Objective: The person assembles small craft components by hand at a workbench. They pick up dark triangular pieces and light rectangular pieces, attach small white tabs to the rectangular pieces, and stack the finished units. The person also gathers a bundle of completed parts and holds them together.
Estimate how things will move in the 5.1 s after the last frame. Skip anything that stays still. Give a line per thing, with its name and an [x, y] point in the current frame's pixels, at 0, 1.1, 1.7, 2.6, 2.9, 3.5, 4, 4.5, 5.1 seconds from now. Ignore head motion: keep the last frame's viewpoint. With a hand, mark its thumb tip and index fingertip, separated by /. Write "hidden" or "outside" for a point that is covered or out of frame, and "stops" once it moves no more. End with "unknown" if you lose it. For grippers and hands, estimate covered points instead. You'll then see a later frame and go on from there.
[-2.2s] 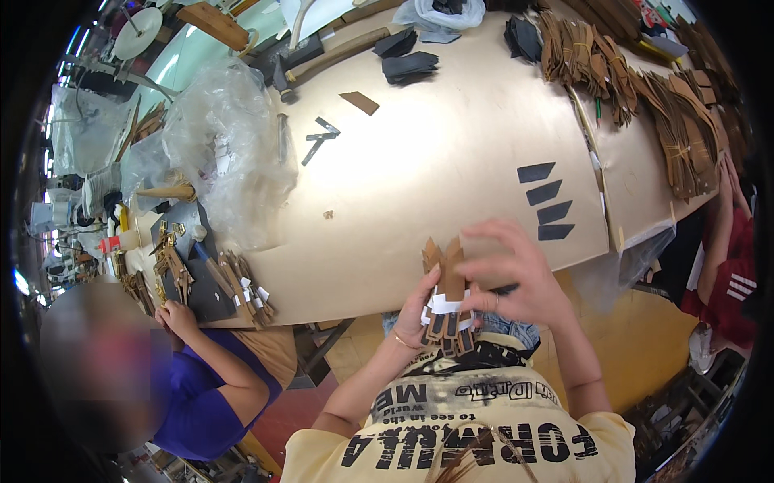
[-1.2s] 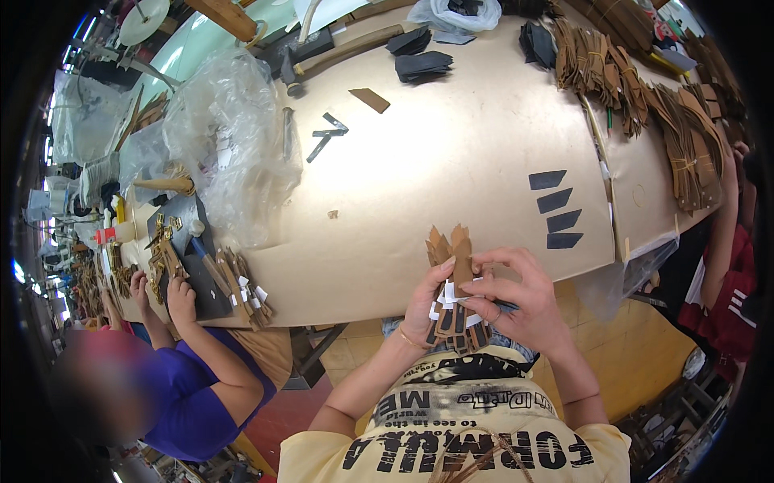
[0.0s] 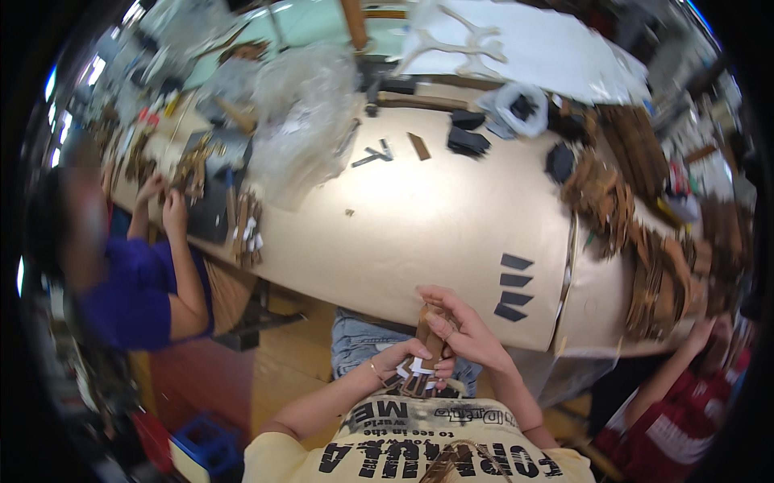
bundle of brown leather straps with white tabs: [424, 355] [381, 341] [344, 285] [355, 254] [370, 254] [382, 270] [390, 275] [389, 278] [403, 279]
left hand: [425, 354]/[443, 359] [358, 339]/[419, 345] [338, 302]/[375, 299] [355, 243]/[386, 250] [361, 237]/[393, 244] [378, 253]/[418, 255] [386, 263]/[417, 269] [388, 266]/[418, 277] [420, 311]/[427, 281]
right hand: [428, 321]/[419, 296] [368, 324]/[375, 295] [350, 287]/[360, 239] [380, 289]/[360, 272] [400, 278]/[413, 255] [410, 286]/[418, 265] [416, 287]/[414, 277] [417, 301]/[398, 277] [391, 291]/[435, 219]

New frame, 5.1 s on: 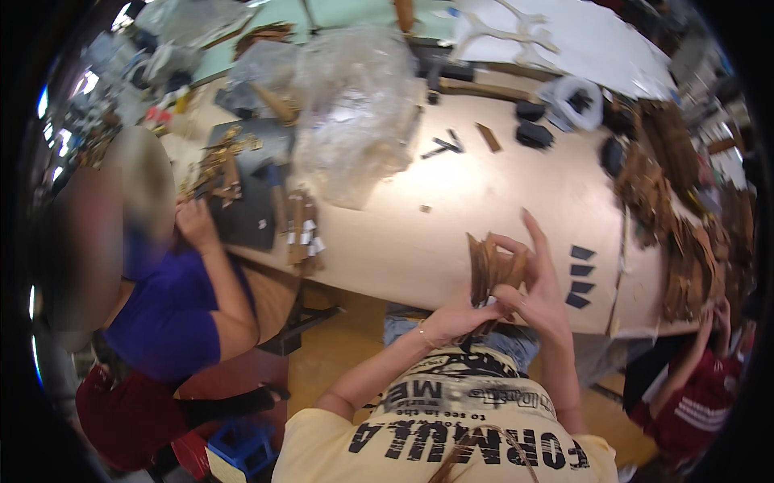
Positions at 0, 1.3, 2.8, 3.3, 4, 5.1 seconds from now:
bundle of brown leather straps with white tabs: [491, 278] [530, 308] [524, 289] [515, 291] [497, 282] [328, 247]
left hand: [509, 308]/[505, 276] [514, 268]/[545, 297] [504, 280]/[522, 294] [500, 277]/[520, 291] [492, 262]/[515, 261] [317, 252]/[325, 235]
right hand: [489, 292]/[522, 217] [542, 277]/[539, 220] [558, 272]/[535, 223] [538, 268]/[513, 229] [509, 234]/[498, 218] [352, 216]/[358, 213]

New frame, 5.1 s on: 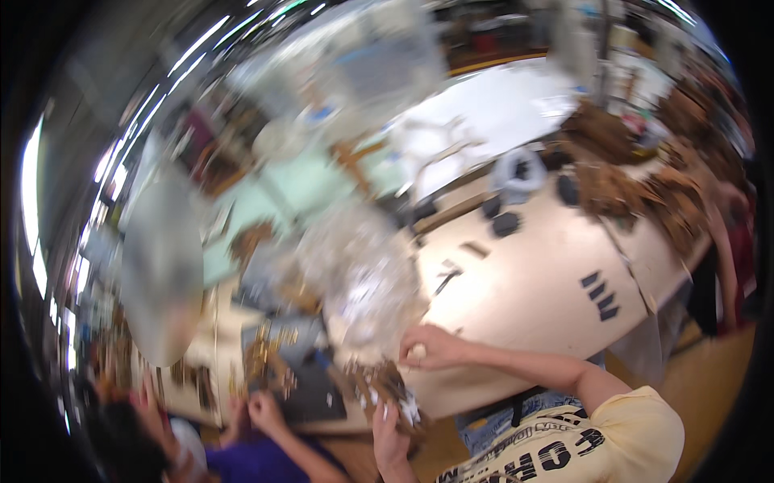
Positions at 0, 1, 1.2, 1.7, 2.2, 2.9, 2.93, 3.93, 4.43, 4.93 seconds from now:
bundle of brown leather straps with white tabs: [394, 396] [559, 397] [604, 379] [574, 353] [555, 385] [509, 356] [513, 357] [513, 369] [385, 379] [387, 387]
left hand: [388, 404]/[387, 388] [549, 404]/[568, 388] [593, 385]/[609, 370] [564, 360]/[563, 338] [554, 385]/[554, 369] [510, 363]/[509, 340] [517, 365]/[513, 342] [513, 382]/[496, 365] [394, 386]/[369, 383] [390, 392]/[359, 382]
right hand: [404, 364]/[407, 360] [600, 335]/[610, 346] [629, 330]/[611, 319] [616, 347]/[571, 304] [563, 394]/[540, 347] [604, 323]/[587, 325] [601, 318]/[584, 311] [571, 352]/[569, 347] [563, 352]/[561, 348] [570, 353]/[569, 346]

